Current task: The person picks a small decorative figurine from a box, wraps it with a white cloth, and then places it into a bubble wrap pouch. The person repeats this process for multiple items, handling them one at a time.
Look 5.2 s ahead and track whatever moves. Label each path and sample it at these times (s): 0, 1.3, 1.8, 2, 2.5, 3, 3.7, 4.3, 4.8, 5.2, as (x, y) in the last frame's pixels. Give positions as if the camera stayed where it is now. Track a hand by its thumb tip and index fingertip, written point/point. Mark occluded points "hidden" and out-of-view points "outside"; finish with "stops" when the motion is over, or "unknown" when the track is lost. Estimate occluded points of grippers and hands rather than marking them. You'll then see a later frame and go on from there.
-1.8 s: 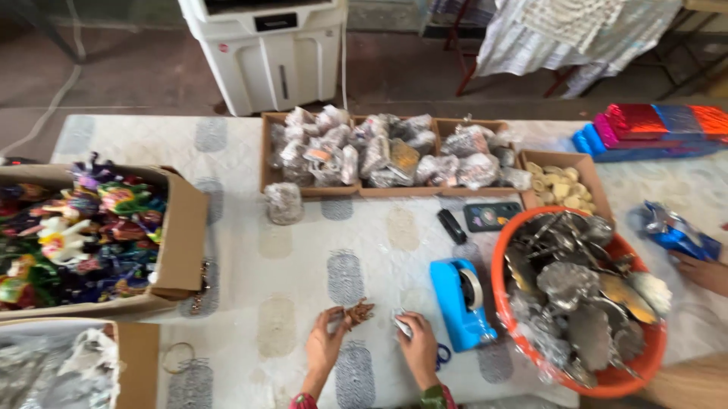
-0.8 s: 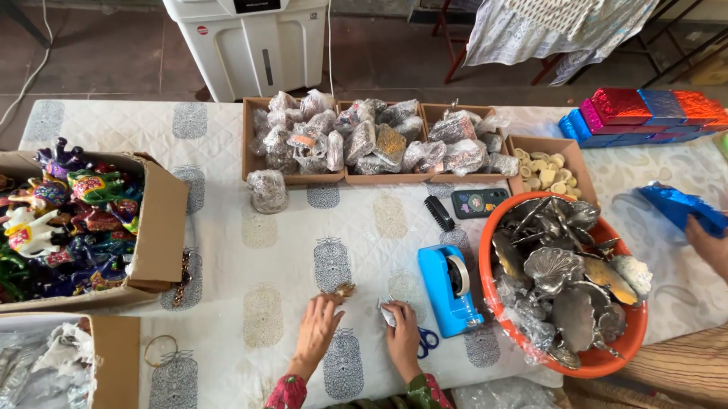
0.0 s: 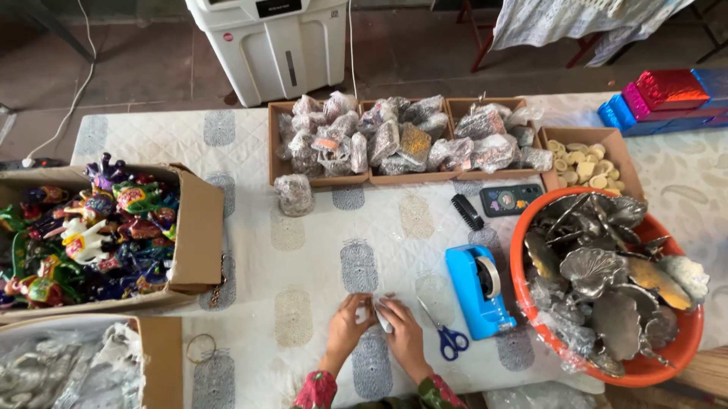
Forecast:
small white cloth: (383, 318) (399, 303) (385, 310) (390, 299) (387, 302) (394, 300) (400, 298) (402, 297) (371, 304) (381, 295)
left hand: (374, 319)/(366, 295) (364, 322)/(363, 305) (373, 323)/(360, 297) (368, 318)/(357, 292) (371, 320)/(360, 291) (368, 312)/(358, 292) (374, 316)/(359, 293) (367, 316)/(360, 287) (366, 317)/(348, 283) (365, 313)/(355, 285)
right hand: (391, 324)/(383, 304) (401, 312)/(396, 294) (390, 319)/(378, 303) (396, 310)/(382, 294) (392, 312)/(382, 294) (392, 304)/(388, 288) (399, 299)/(397, 287) (399, 298)/(397, 285) (378, 314)/(373, 294) (386, 306)/(376, 289)

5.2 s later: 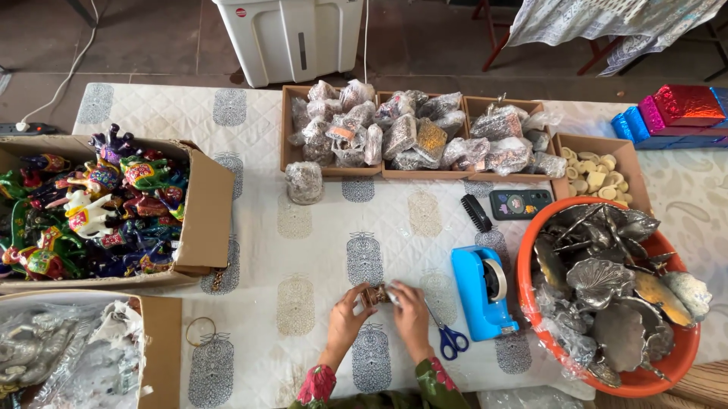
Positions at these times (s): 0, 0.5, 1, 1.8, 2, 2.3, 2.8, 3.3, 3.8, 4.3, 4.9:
small white cloth: (392, 293) (416, 301) (409, 301) (404, 290) (384, 299) (398, 289) (402, 303) (391, 302) (384, 293) (393, 286) (417, 292)
left hand: (375, 310)/(366, 282) (373, 306)/(367, 287) (363, 307)/(363, 287) (377, 320)/(366, 292) (378, 320)/(366, 293) (380, 320)/(365, 298) (384, 313)/(363, 293) (378, 308)/(364, 295) (377, 308)/(363, 295) (375, 306)/(368, 293) (386, 317)/(372, 292)
right hand: (396, 304)/(387, 287) (415, 300)/(416, 289) (408, 302)/(408, 290) (402, 299)/(396, 287) (393, 307)/(384, 292) (405, 298)/(393, 284) (405, 310)/(401, 299) (393, 309)/(385, 298) (393, 303)/(382, 286) (396, 292)/(386, 281) (414, 293)/(414, 283)

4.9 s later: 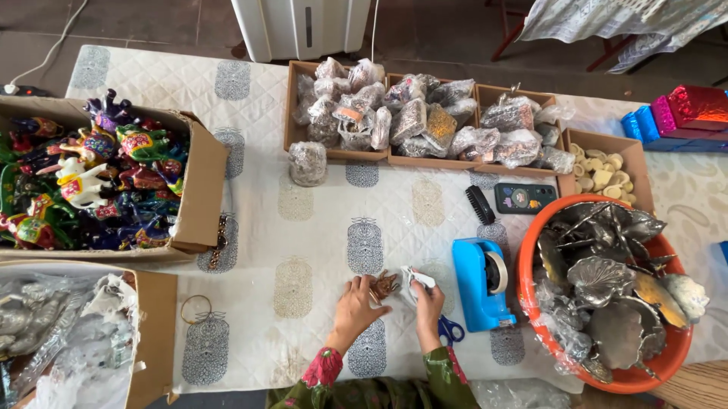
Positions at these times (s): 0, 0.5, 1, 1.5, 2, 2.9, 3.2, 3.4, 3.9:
small white cloth: (416, 282) (391, 286) (399, 276) (396, 279) (402, 267) (395, 293) (392, 298) (398, 294) (406, 293)
left hand: (386, 305)/(373, 279) (372, 292)/(367, 269) stops
right hand: (414, 282)/(414, 272) (394, 295)/(383, 276) (402, 284)/(391, 269) (401, 284)/(388, 274) (405, 279)/(393, 267) (394, 300)/(391, 292) (395, 306)/(392, 298) (399, 304)/(396, 297) (404, 298)/(400, 289)

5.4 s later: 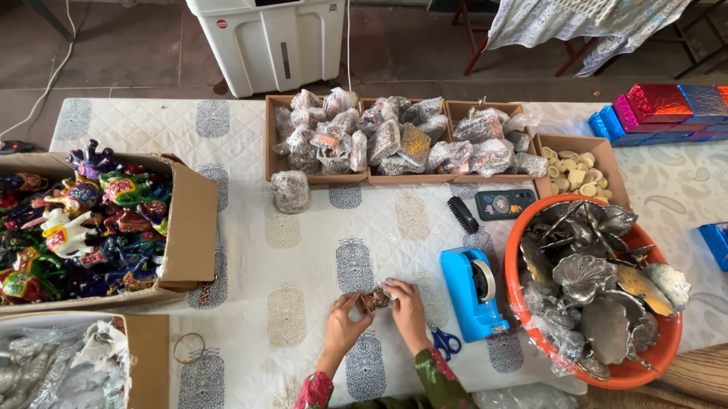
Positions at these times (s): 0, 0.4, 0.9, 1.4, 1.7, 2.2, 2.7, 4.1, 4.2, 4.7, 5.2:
small bronze figurine: (374, 300) (375, 299) (376, 299) (374, 302) (378, 300) (376, 299) (361, 292) (362, 294) (355, 290) (361, 304) (364, 303)
left hand: (371, 315)/(362, 290) (372, 316)/(363, 290) (372, 316)/(364, 291) (372, 316)/(364, 291) (371, 317)/(365, 293) (372, 317)/(366, 293) (362, 310)/(356, 289) (358, 311)/(349, 287) (355, 307)/(346, 286) (370, 316)/(356, 291) (369, 318)/(358, 296)

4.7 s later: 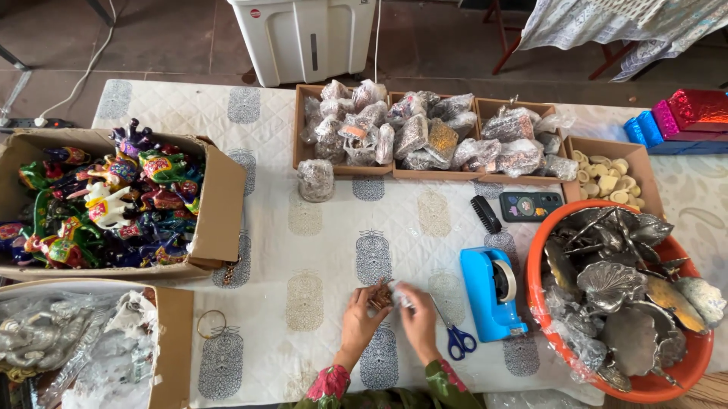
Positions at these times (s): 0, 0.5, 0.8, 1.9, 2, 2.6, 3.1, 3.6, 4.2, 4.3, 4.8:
small bronze figurine: (380, 297) (383, 296) (380, 301) (379, 307) (377, 304) (381, 295) (377, 295) (386, 285) (382, 282) (379, 281) (385, 286)
small white cloth: (399, 294) (406, 285) (389, 290) (389, 303) (386, 301) (390, 311) (387, 314) (402, 296) (392, 295) (391, 297) (401, 302)
left hand: (389, 309)/(376, 284) (387, 311)/(377, 289) (388, 312)/(371, 282) (374, 315)/(370, 288) (370, 310)/(370, 288) (369, 300)/(368, 289) (374, 292)/(372, 279) (390, 285)/(383, 279) (376, 275)/(364, 276) (372, 276)/(361, 276) (381, 277)/(374, 271)
right hand: (405, 300)/(403, 284) (403, 289)/(402, 274) (401, 298)/(385, 283) (379, 319)/(379, 293) (380, 319)/(378, 293) (396, 318)/(390, 313) (395, 322)/(389, 321) (388, 304)/(396, 283) (403, 310)/(394, 296) (401, 311)/(391, 297) (401, 307)/(397, 300)

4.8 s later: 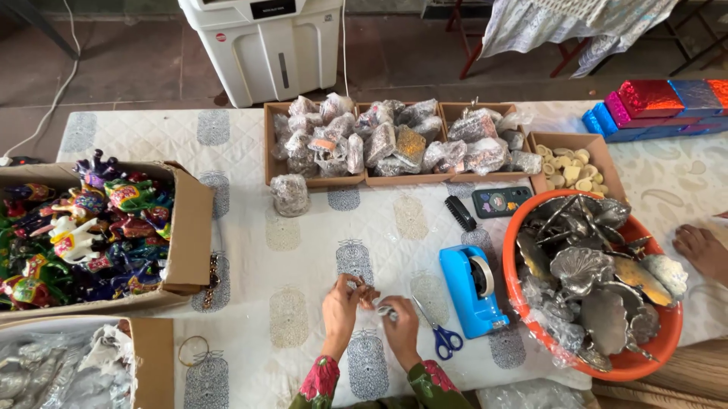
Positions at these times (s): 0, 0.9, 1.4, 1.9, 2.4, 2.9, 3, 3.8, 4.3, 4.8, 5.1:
small bronze figurine: (366, 295) (357, 273) (363, 273) (367, 281) (363, 278) (343, 284) (339, 286) (375, 300) (375, 301) (373, 289) (372, 285)
small white cloth: (384, 309) (372, 286) (382, 298) (392, 310) (379, 303) (363, 308) (374, 304) (368, 317) (367, 312) (363, 311) (368, 303)
left hand: (362, 287)/(355, 281) (362, 271)/(355, 270) (368, 273)/(359, 270) (372, 288)/(376, 271) (371, 282)/(367, 269) (332, 279)/(333, 265) (330, 287)/(328, 274) (360, 304)/(364, 296) (358, 304)/(363, 296) (341, 299)/(357, 298) (338, 298)/(358, 295)
right hand: (385, 315)/(380, 308) (367, 288)/(380, 270) (341, 321)/(337, 312) (397, 314)/(391, 297) (376, 301)/(373, 289) (367, 323)/(362, 310) (377, 314)/(373, 304) (376, 335)/(370, 324) (373, 335)/(364, 318) (361, 323)/(356, 295) (367, 308)/(364, 289)

